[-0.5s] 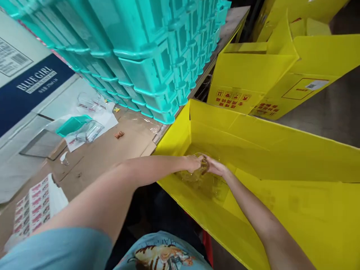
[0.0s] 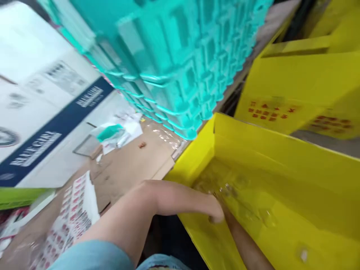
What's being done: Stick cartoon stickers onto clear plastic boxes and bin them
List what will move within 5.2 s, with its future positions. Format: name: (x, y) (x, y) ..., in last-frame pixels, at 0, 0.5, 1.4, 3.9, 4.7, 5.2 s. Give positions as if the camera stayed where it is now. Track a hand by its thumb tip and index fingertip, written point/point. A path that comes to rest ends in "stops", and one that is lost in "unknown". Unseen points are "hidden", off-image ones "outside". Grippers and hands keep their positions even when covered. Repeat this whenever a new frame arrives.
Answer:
clear plastic box: (117, 140) (117, 140) (112, 146) hidden hidden hidden
cartoon sticker sheet: (76, 199) (76, 199) (76, 199) (76, 239) (97, 193) (110, 202)
stack of sticker sheets: (69, 225) (69, 225) (69, 225) (69, 225) (89, 228) (80, 239)

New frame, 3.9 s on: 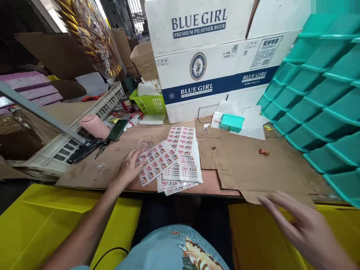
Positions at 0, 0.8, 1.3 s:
cartoon sticker sheet: (157, 162) (184, 147) (195, 165)
left hand: (145, 159)/(143, 151) (161, 149)/(162, 139) (174, 191)/(168, 155)
right hand: (263, 205)/(258, 206) (183, 128)/(184, 126) (184, 141)/(184, 136)

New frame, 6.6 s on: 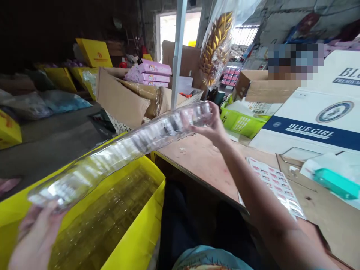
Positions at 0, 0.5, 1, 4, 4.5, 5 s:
long row of nested clear boxes: (127, 149) (202, 129) (199, 131) (206, 133) stops
long row of nested clear boxes: hidden hidden hidden (2, 199) (185, 138) (205, 144)
left hand: (77, 185)/(75, 182) (166, 133)/(157, 136) (168, 133)/(163, 138) unknown
right hand: (189, 128)/(207, 101) (236, 125)/(242, 120) (232, 126)/(236, 124) (100, 150)/(119, 127) (260, 145)/(275, 133) (262, 149)/(264, 156)

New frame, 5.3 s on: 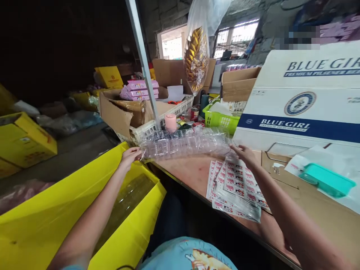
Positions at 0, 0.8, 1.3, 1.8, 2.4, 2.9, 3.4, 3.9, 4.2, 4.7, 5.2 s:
cartoon sticker sheet: (243, 181) (243, 181) (243, 181) (243, 181) (243, 181) (243, 181) (243, 181) (251, 178) (262, 193) (263, 197) (264, 197)
long row of nested clear boxes: (186, 147) (193, 145) (193, 145) (180, 148) stops
clear plastic box: hidden (141, 154) (128, 156) (180, 167) (192, 165) stops
left hand: (145, 148)/(141, 147) (139, 152)/(140, 152) (123, 155)/(126, 158) (176, 169)/(174, 171) (194, 176)/(193, 161) (204, 179)/(208, 167) (219, 189)/(228, 182) (229, 187)/(237, 184) (246, 175)/(241, 155) (254, 181)/(248, 180) (250, 185)/(247, 182)
right hand: (230, 144)/(234, 148) (146, 163)/(140, 151) (146, 159)/(144, 147) (194, 179)/(207, 151) (227, 190)/(234, 168) unknown

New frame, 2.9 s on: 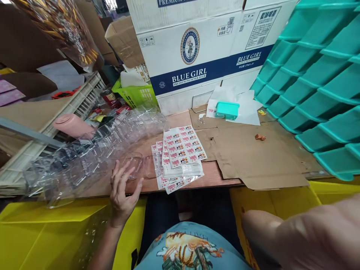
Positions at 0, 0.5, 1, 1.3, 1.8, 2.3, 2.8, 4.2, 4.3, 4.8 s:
cartoon sticker sheet: (184, 146) (184, 146) (187, 142) (193, 155) (196, 158) (195, 160) (196, 159) (191, 152) stops
clear plastic box: (150, 167) (150, 167) (150, 167) (150, 167) (150, 167) (150, 167) (150, 167) (150, 167) (150, 167) (141, 154)
small cartoon sticker: hidden hidden hidden hidden hidden (179, 151) (188, 142) (179, 145) (178, 145) (174, 120)
left hand: (142, 179)/(134, 168) (159, 180)/(161, 170) (167, 171)/(171, 163) (174, 149)/(163, 131) (182, 151)/(179, 151) (181, 157)/(180, 153) (182, 155)/(181, 150) unknown

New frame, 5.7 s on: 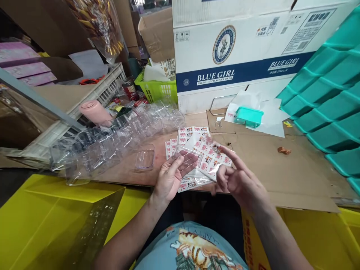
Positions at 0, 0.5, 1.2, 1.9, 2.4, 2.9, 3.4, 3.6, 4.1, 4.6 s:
clear plastic box: (187, 160) (194, 168) (194, 166) (192, 165) (192, 170) (196, 164) (282, 162) (280, 159) stops
small cartoon sticker: (210, 141) (198, 167) (195, 166) (193, 165) (193, 167) (194, 165) (251, 162) (273, 162) stops
left hand: (184, 157)/(188, 153) (196, 169)/(196, 162) (195, 169)/(195, 162) (193, 170)/(193, 162) (189, 163)/(189, 164) (195, 163)/(196, 163) (200, 149)/(194, 141) (201, 146)/(198, 143) (191, 144)/(191, 143) (188, 146)/(188, 144)
right hand: (232, 169)/(222, 147) (233, 185)/(208, 166) (228, 181)/(206, 165) (219, 181)/(202, 164) (209, 182)/(200, 163) (202, 180)/(209, 155) (250, 146)/(262, 132) (209, 133)/(209, 132) (193, 143)/(190, 143) (192, 148)/(189, 146)

